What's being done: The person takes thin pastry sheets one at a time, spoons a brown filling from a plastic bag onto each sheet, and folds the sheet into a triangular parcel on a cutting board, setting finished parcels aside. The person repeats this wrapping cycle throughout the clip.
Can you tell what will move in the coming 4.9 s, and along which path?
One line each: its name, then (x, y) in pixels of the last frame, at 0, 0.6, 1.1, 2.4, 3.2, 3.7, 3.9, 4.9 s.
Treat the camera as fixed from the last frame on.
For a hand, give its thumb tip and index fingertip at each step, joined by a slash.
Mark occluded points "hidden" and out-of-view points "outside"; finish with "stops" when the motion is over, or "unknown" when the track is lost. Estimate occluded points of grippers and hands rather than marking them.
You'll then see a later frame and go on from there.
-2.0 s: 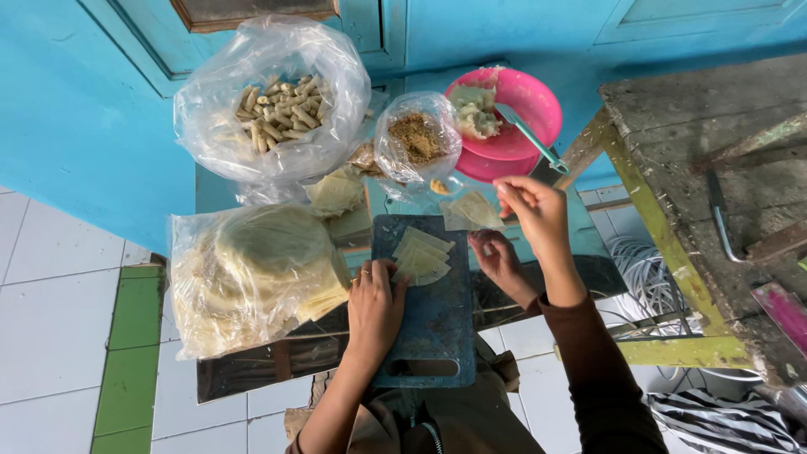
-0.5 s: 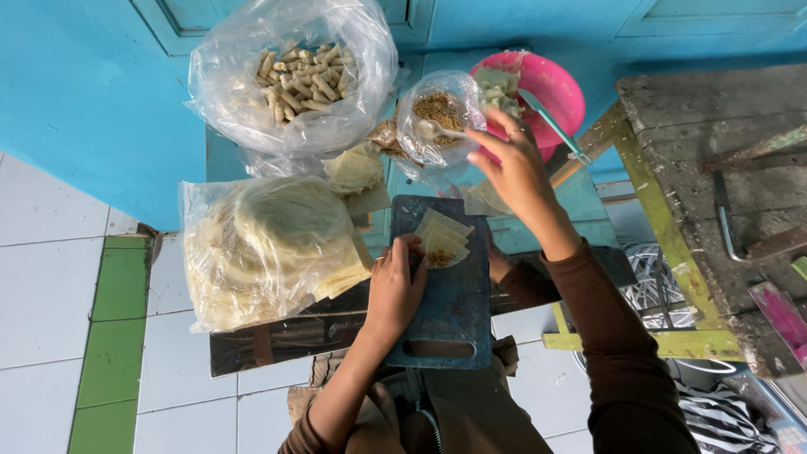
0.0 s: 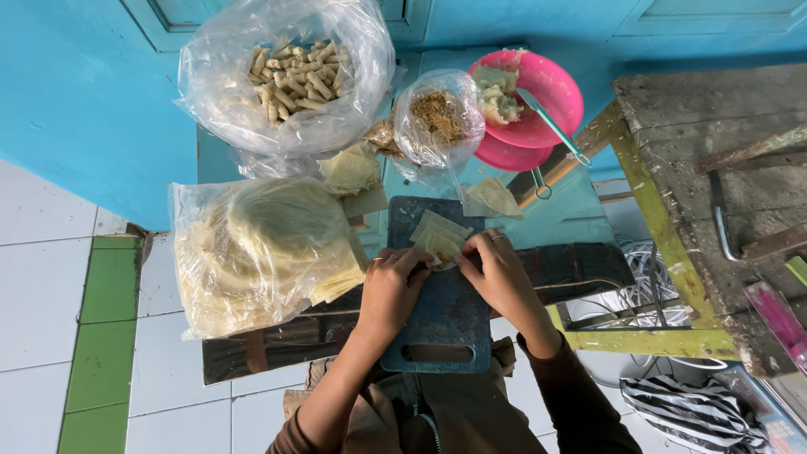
thin pastry sheet: (439, 247) (441, 243) (432, 236) (433, 239) (432, 234) (430, 234) (428, 230) hidden
left hand: (426, 272)/(427, 259) (426, 254)/(427, 250) (426, 255)/(431, 246) (427, 258)/(421, 252) (421, 241)/(419, 238) (416, 235)/(410, 228) (410, 245)/(405, 234) (418, 245)/(409, 233)
right hand: (459, 259)/(470, 251) (451, 268)/(454, 247) (437, 250)/(449, 232) (446, 257)/(446, 248) (443, 243)/(443, 236) (449, 250)/(438, 236) (447, 237)/(438, 225) (435, 155)/(453, 139)

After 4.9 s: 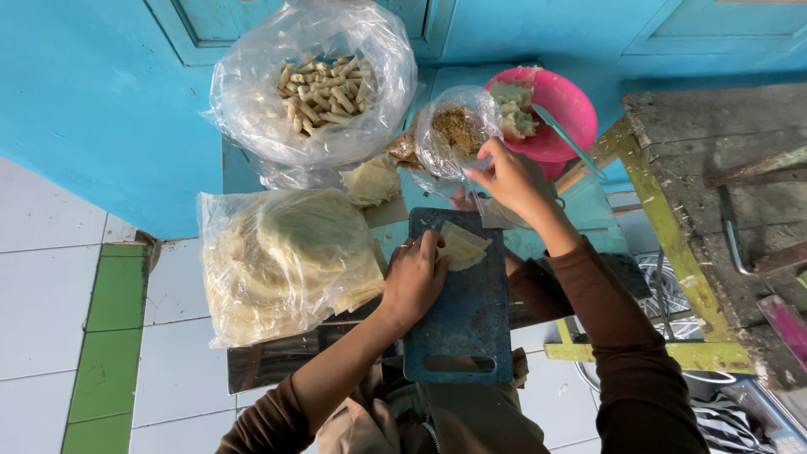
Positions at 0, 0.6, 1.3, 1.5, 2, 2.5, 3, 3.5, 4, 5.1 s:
small clear plastic spoon: (469, 154) (481, 139) (477, 144) (481, 161) (476, 256) (472, 259) (477, 256) (448, 138) (460, 146) (460, 146)
left hand: (447, 257)/(438, 245) (449, 257)/(439, 244) (450, 257)/(439, 242) (456, 266)/(439, 240) (458, 266)/(440, 239) (464, 267)/(441, 241) (461, 275)/(439, 237) (449, 273)/(437, 235) (446, 270)/(448, 259) (446, 262)/(445, 259)
right hand: (464, 169)/(481, 153) (483, 144)/(478, 132) (480, 145)/(473, 137) (497, 172)/(488, 162) (504, 263)/(492, 257) (510, 268)/(491, 257) (516, 265)/(495, 249) (464, 145)/(451, 129) (476, 257)/(489, 250) (471, 277)/(469, 255)

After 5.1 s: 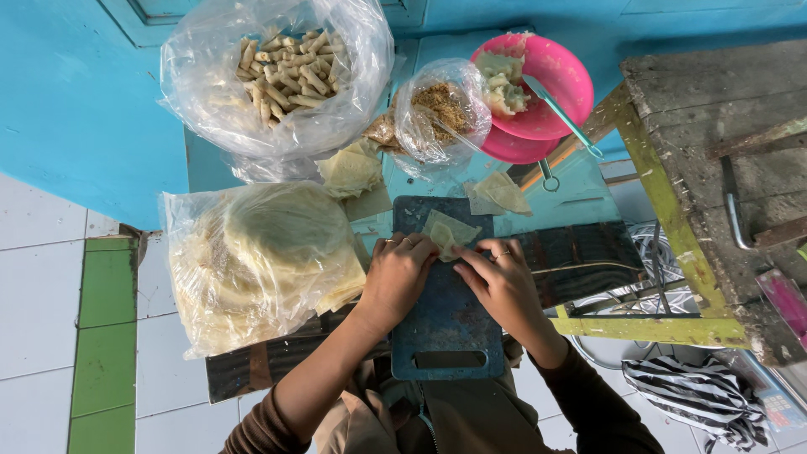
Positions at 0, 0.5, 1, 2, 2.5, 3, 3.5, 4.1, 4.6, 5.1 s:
small clear plastic spoon: (445, 127) (445, 127) (445, 127) (445, 127) (445, 127) (445, 127) (445, 129) (444, 131) (460, 138) (451, 134)
thin pastry sheet: (448, 238) (438, 228) (441, 232) (438, 226) (439, 222) (433, 215) (388, 98) hidden hidden hidden
left hand: (433, 256)/(432, 252) (430, 246)/(430, 242) (438, 247)/(431, 245) (430, 227)/(424, 228) (426, 230)/(424, 230) (416, 223)/(412, 208) (427, 223)/(411, 214) (430, 238)/(417, 217) (427, 238)/(414, 232) (434, 234)/(419, 220)
right hand: (459, 270)/(457, 248) (449, 243)/(456, 236) (457, 244)/(460, 236) (450, 227)/(452, 224) (463, 231)/(446, 222) (453, 216)/(440, 204) (391, 84)/(389, 77) (443, 150)/(449, 133) (481, 148)/(490, 140) (504, 193)/(507, 186)

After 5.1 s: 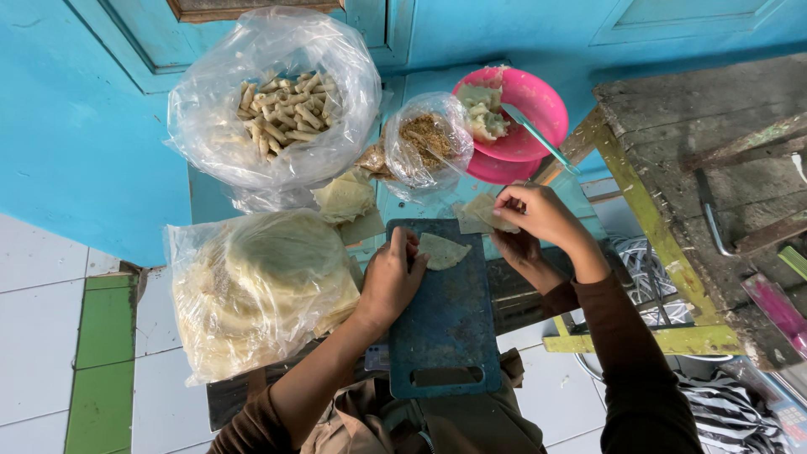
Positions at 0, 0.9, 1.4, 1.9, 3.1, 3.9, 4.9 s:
small clear plastic spoon: (444, 160) (444, 160) (444, 160) (444, 160) (452, 155) (463, 252) (441, 152)
left hand: (427, 255)/(411, 242) (414, 249)/(406, 234) (419, 246)/(406, 235) (428, 265)/(412, 242) (420, 262)/(411, 242) (425, 267)/(414, 243) (422, 274)/(413, 245)
right hand: (492, 212)/(495, 206) (458, 242)/(454, 243) (446, 254)/(455, 247) (439, 263)/(448, 241) (461, 159)/(459, 151) (496, 255)/(491, 247) (461, 158)/(460, 150)

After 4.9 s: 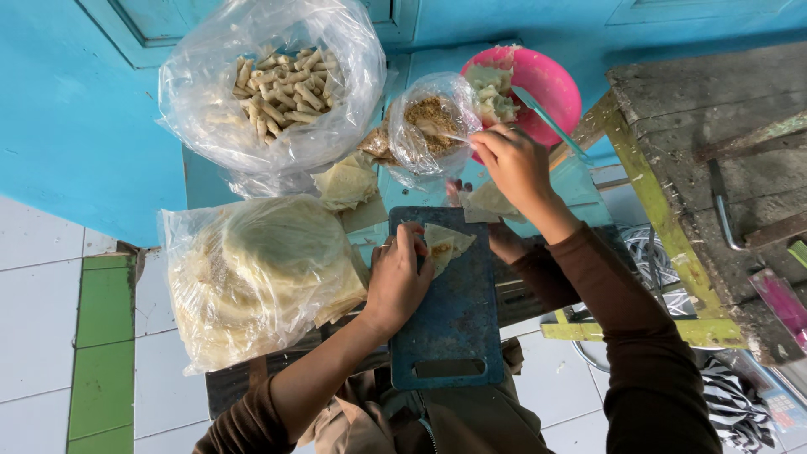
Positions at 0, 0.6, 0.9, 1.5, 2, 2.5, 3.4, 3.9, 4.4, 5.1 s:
thin pastry sheet: (445, 246) (440, 246) (442, 244) (442, 244) (439, 242) (437, 242) (439, 239) (434, 240) (431, 239) (427, 233)
left hand: (428, 262)/(420, 233) (425, 274)/(424, 246) (431, 269)/(431, 255) (431, 268)/(432, 255) (433, 258)/(428, 253) (432, 248)/(423, 240) (429, 248)/(427, 248) (426, 248)/(419, 240) (431, 249)/(422, 248) (426, 237)/(418, 234)
right hand: (471, 142)/(470, 133) (461, 244)/(469, 231) (459, 236)/(465, 219) (459, 246)/(466, 238) (456, 268)/(450, 248) (445, 249)/(449, 242) (448, 265)/(443, 243) (442, 244)/(449, 233) (440, 247)/(439, 238) (442, 239)/(440, 231)

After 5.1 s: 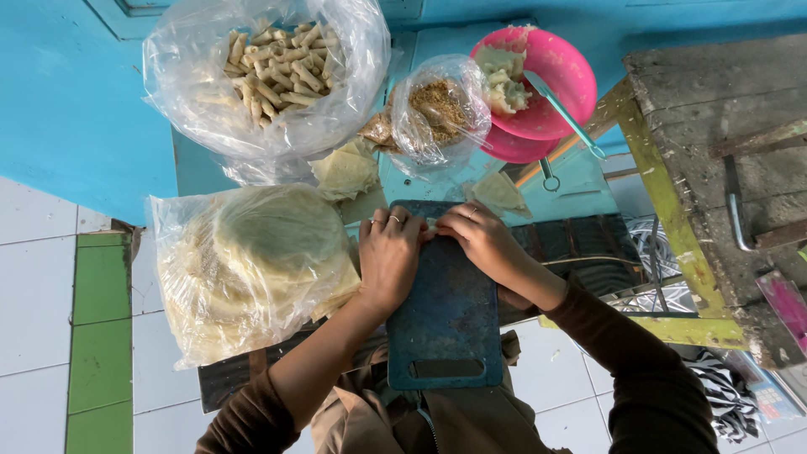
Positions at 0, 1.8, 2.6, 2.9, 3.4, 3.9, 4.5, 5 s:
thin pastry sheet: hidden hidden hidden hidden hidden (487, 195) (479, 194) (457, 203)
left hand: (429, 231)/(420, 228) (441, 223)/(418, 183) (449, 234)/(439, 213) (450, 234)/(440, 218) (441, 232)/(435, 225) (448, 249)/(439, 245) (456, 259)/(446, 255) (431, 226)/(428, 204)
right hand: (445, 233)/(443, 225) (320, 48)/(318, 31) (455, 111)/(452, 106) (488, 109)/(482, 98) (497, 112)/(502, 111) (478, 123)/(480, 117) (487, 204)/(486, 190) (468, 196)/(458, 189)

